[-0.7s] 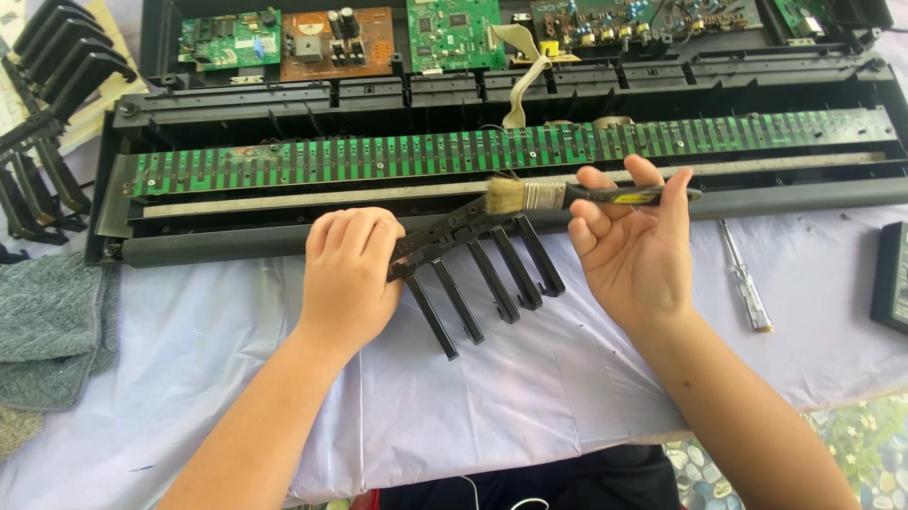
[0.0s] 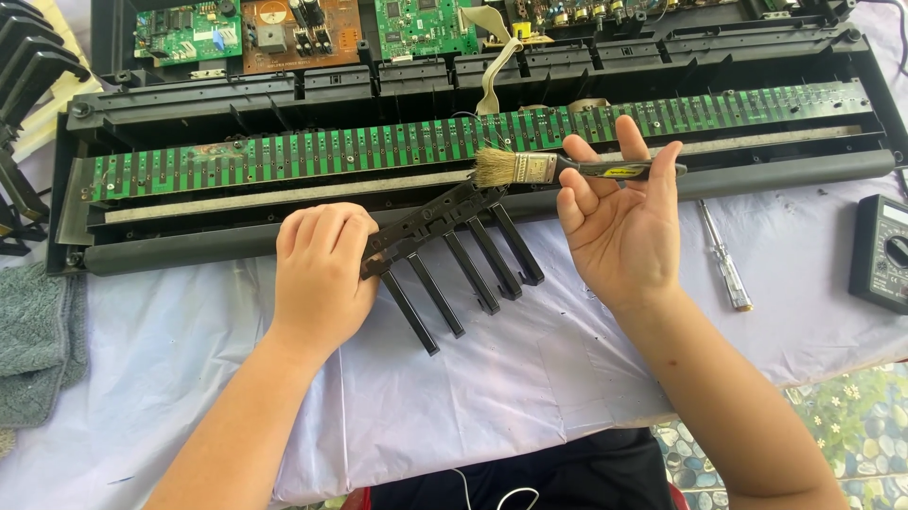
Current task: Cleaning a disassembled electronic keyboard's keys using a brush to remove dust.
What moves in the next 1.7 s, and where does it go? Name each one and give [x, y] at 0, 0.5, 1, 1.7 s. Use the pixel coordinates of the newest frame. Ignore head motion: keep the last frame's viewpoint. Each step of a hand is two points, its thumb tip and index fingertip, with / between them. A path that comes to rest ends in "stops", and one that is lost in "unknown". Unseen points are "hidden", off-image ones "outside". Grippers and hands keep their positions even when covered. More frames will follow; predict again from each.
black-handled paintbrush: [573, 169] [584, 187] [693, 256] [852, 281]
black plastic keyboard key section: [447, 249] [446, 248] [441, 252] [443, 268]
left hand: [357, 247]/[371, 236] [357, 246]/[373, 237] [353, 266]/[368, 241] [366, 265]/[374, 254]
right hand: [678, 149]/[623, 123] [694, 150]/[624, 152] [756, 248]/[726, 244] [882, 317]/[880, 305]

